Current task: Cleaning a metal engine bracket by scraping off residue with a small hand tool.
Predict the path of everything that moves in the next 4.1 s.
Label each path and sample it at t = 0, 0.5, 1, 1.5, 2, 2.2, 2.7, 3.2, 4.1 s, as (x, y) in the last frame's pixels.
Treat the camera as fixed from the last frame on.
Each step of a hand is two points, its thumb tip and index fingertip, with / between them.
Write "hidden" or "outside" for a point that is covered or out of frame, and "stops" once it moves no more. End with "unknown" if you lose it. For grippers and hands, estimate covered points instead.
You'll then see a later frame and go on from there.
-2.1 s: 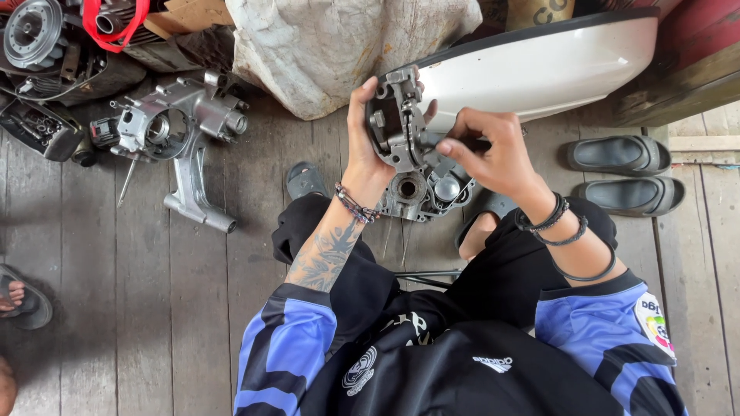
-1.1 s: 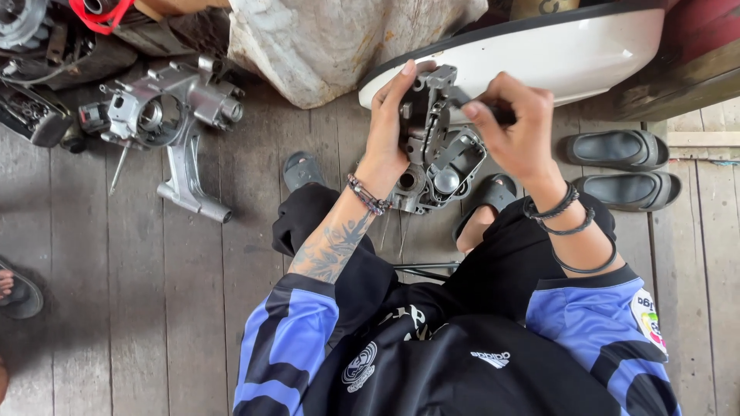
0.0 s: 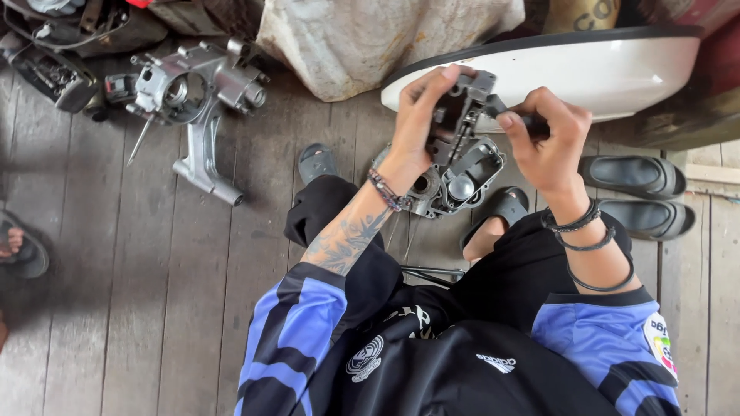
small dark hand brush: (523, 119) (516, 135) (487, 158) (494, 148) (506, 139) (500, 151) (489, 157) (504, 139) (508, 136)
left hand: (452, 75)/(471, 76) (445, 69)/(466, 72) (436, 65)/(464, 71) (441, 66)/(470, 72) (440, 66)/(469, 70) (435, 65)/(466, 70) (432, 64)/(462, 71) (436, 63)/(462, 73) (435, 64)/(452, 78)
right hand: (500, 110)/(525, 127) (489, 133)/(506, 135) (461, 158)/(480, 158) (466, 146)/(485, 150) (478, 133)/(498, 140) (464, 148)/(488, 151) (460, 152)/(481, 155) (470, 133)/(496, 139) (476, 137)/(499, 137)

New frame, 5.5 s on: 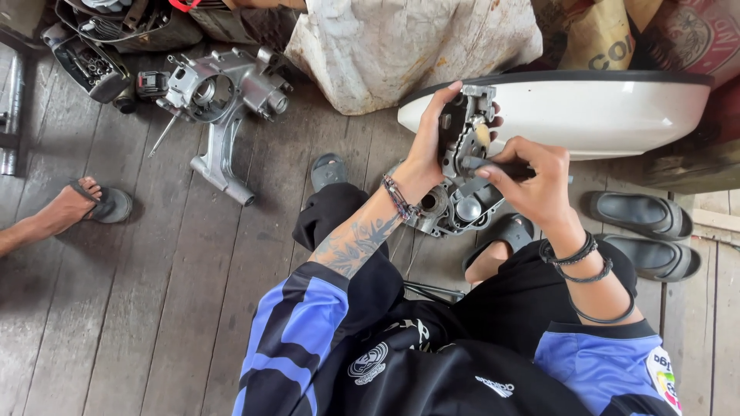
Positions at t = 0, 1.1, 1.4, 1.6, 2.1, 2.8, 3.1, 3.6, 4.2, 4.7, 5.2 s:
metal engine bracket with gear: (466, 132) (472, 129) (474, 128) (463, 121) (450, 109) (456, 116) (454, 121) (465, 129) stops
small dark hand brush: (509, 169) (522, 158) (514, 167) (514, 170) (502, 159) (503, 158) (496, 169) (497, 175) (501, 171) (493, 175) (499, 172)
left hand: (454, 77)/(487, 97) (460, 83)/(493, 93) (463, 83)/(495, 94) (445, 77)/(481, 81) (424, 69)/(456, 72) (434, 73)/(479, 73) (433, 80)/(480, 80) (455, 91)/(489, 94) (456, 89)/(485, 90) (456, 89)/(489, 94) (458, 94)/(489, 95)
right hand: (477, 166)/(495, 166) (492, 158)/(510, 158) (484, 170)/(503, 173) (481, 175)/(502, 173) (490, 166)/(495, 154) (491, 162)/(496, 159) (488, 173)/(496, 174) (489, 179)/(497, 175) (487, 176)/(495, 173) (482, 184)/(491, 179) (486, 177)/(495, 176)

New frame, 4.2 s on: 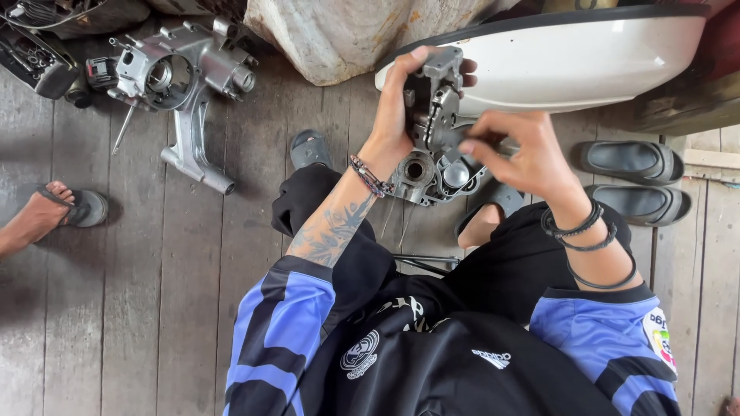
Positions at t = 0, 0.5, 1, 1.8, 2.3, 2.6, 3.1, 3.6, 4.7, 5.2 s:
metal engine bracket with gear: (435, 99) (435, 100) (436, 101) (425, 94) (432, 101) (419, 89) (425, 93) (422, 92) (439, 102) (443, 105)
small dark hand brush: (479, 141) (470, 146) (476, 142) (472, 151) (470, 154) (474, 144) (480, 121) (484, 136) (496, 110) (504, 104)
left hand: (420, 54)/(453, 51) (420, 54)/(457, 56) (423, 59)/(458, 57) (400, 47)/(441, 44) (416, 59)/(451, 53) (389, 44)/(441, 39) (398, 47)/(452, 43) (391, 44)/(442, 41) (425, 61)/(467, 56) (431, 61)/(467, 63)
right hand: (464, 147)/(473, 144) (460, 156)/(469, 151) (463, 149)/(473, 147) (462, 159)/(473, 155) (463, 161)/(470, 156) (467, 151)/(473, 145) (481, 128)/(485, 123) (479, 142)/(483, 136) (485, 126)/(488, 109) (483, 124)/(490, 110)

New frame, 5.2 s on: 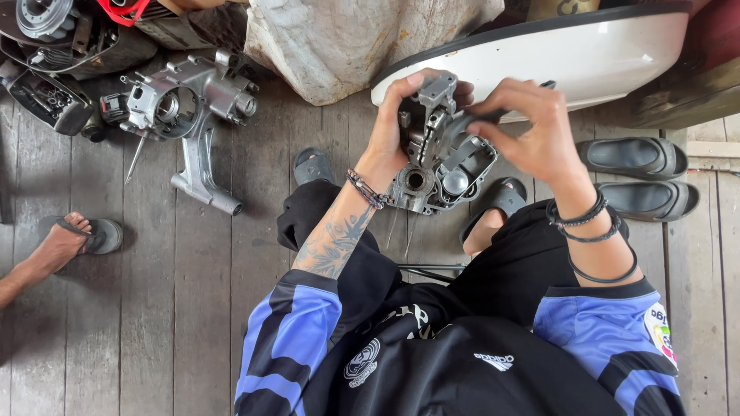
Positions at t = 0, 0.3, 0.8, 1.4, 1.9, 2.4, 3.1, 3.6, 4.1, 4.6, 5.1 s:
metal engine bracket with gear: (429, 118) (430, 114) (421, 101) (428, 97) (433, 95) (437, 92) (437, 99) (438, 97) (453, 109) (455, 112) (456, 115)
small dark hand brush: (488, 113) (494, 107) (478, 104) (463, 111) (479, 106) (488, 104) (487, 111) (484, 111) (509, 91) (499, 92) (500, 92)
left hand: (414, 78)/(450, 77) (416, 77)/(450, 73) (397, 61)/(430, 62) (453, 76)/(443, 71) (450, 80)/(441, 79) (456, 78)/(430, 69) (458, 92)/(445, 75) (452, 101)/(442, 71) (475, 123)/(463, 67) (484, 137)/(465, 63) (483, 143)/(469, 68)
right hand: (470, 133)/(475, 120) (476, 124)/(483, 108) (437, 146)/(468, 118) (436, 135)/(457, 94) (438, 136)/(460, 94) (441, 135)/(453, 93) (437, 151)/(461, 118) (445, 146)/(461, 102) (476, 99)/(474, 108) (461, 110)/(484, 116) (468, 99)/(501, 125)

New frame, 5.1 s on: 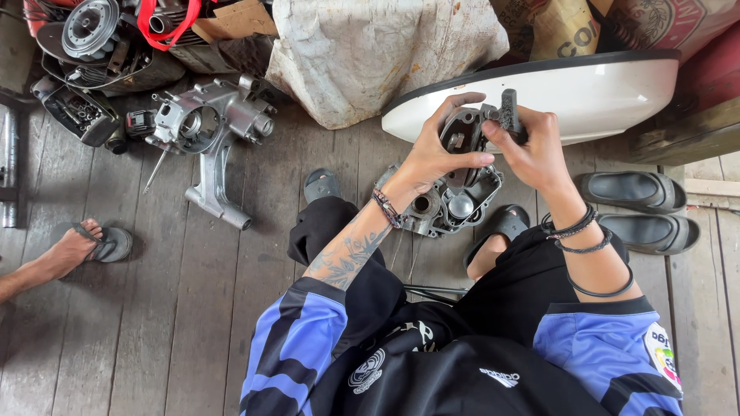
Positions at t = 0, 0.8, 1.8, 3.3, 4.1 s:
metal engine bracket with gear: (468, 136) (461, 127) (461, 123) (450, 120) (447, 121)
small dark hand brush: (510, 118) (507, 190) (498, 194) (495, 117) (492, 119)
left hand: (493, 163)/(482, 95) (488, 134)/(465, 83) (492, 136)/(464, 83) (456, 106)/(449, 81) (460, 109)/(450, 83)
right hand: (480, 123)/(510, 148) (476, 128)/(478, 139) (483, 122)/(481, 145) (466, 144)/(475, 127) (460, 143)/(482, 144)

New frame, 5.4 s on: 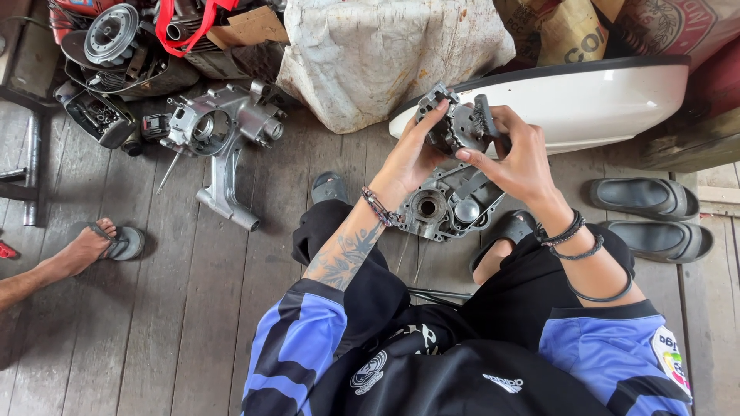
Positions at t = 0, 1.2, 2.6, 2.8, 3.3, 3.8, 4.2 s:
metal engine bracket with gear: (451, 122) (430, 82) (424, 88) (422, 90) (425, 92) (434, 98) (445, 106)
small dark hand brush: (489, 122) (482, 104) (467, 126) (469, 129) (466, 131) (463, 137) (472, 133)
left hand: (446, 102)/(450, 97) (419, 72)/(436, 65) (429, 77)/(431, 73) (430, 79)/(430, 74) (440, 81)/(432, 73) (451, 95)/(441, 80) (468, 102)/(454, 89)
right hand: (454, 154)/(477, 119) (486, 116)/(494, 81) (466, 133)/(469, 108) (468, 134)/(467, 110) (472, 138)/(469, 96) (467, 151)/(469, 110) (473, 145)/(483, 105)

